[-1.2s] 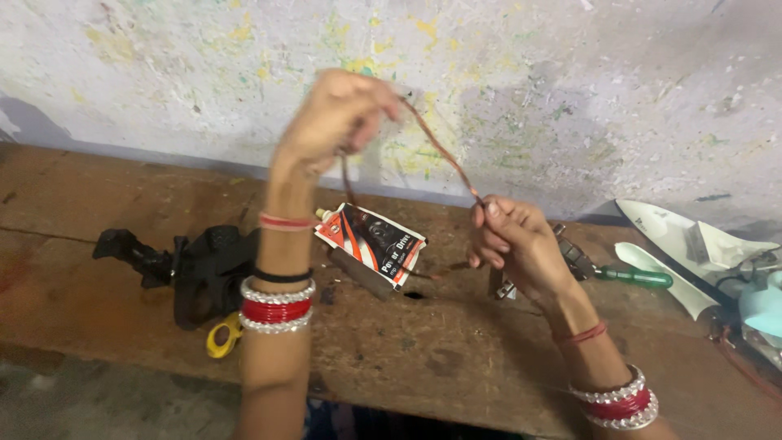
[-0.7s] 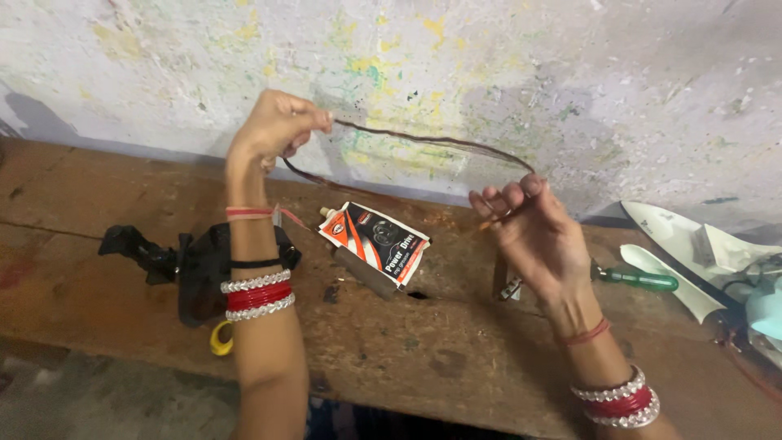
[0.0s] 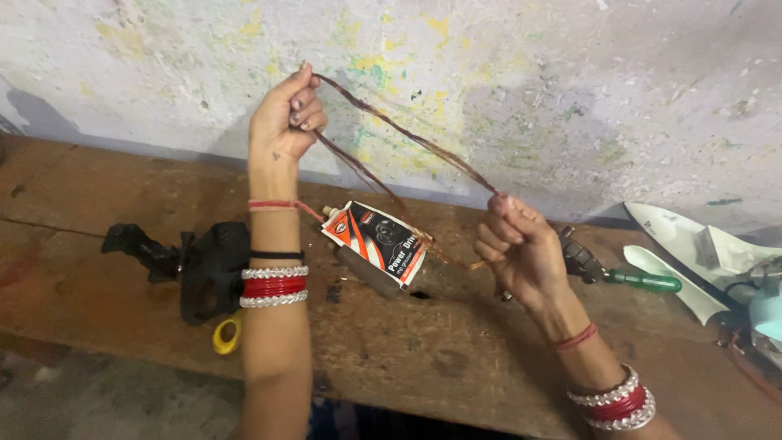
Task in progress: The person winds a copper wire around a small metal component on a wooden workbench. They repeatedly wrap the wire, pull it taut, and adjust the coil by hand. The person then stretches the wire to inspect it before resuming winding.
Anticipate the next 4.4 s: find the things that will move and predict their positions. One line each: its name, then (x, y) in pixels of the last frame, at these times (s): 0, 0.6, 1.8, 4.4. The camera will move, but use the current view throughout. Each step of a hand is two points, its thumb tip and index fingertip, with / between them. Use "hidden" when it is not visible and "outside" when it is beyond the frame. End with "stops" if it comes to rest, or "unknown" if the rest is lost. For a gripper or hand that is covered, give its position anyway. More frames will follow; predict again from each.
copper wire bundle: (373, 112) (381, 95) (386, 111) hidden
metal motor stator with shaft: (577, 258) (577, 258) (577, 258) (530, 233)
left hand: (302, 64)/(308, 81) (313, 69)/(317, 85) (325, 79)/(326, 91) (503, 239)/(511, 210)
right hand: (509, 200)/(505, 214) (546, 187)/(537, 203) (534, 185)/(524, 205) outside

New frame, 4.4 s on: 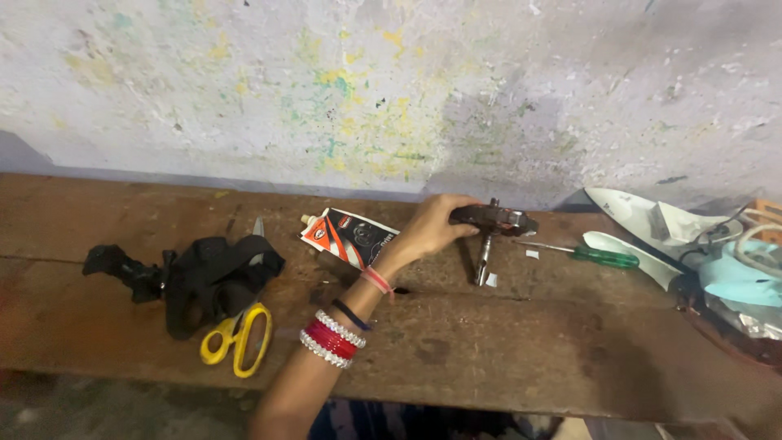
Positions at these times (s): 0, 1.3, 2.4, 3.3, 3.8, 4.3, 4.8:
metal motor stator with shaft: (492, 221) (468, 224) (471, 208) (463, 209) (452, 213) (467, 222) (472, 225)
left hand: (474, 232)/(479, 204) (467, 246)/(477, 203) (468, 241)/(462, 203) (444, 225)/(445, 201) (431, 209)/(430, 188) (461, 227)/(459, 202) (465, 225)/(465, 205)
right hand: (729, 319)/(769, 294) (498, 226)/(495, 200) (507, 211)/(505, 204) (492, 218)/(498, 188) (484, 236)/(494, 200) (482, 237)/(485, 210) (477, 240)/(485, 216)

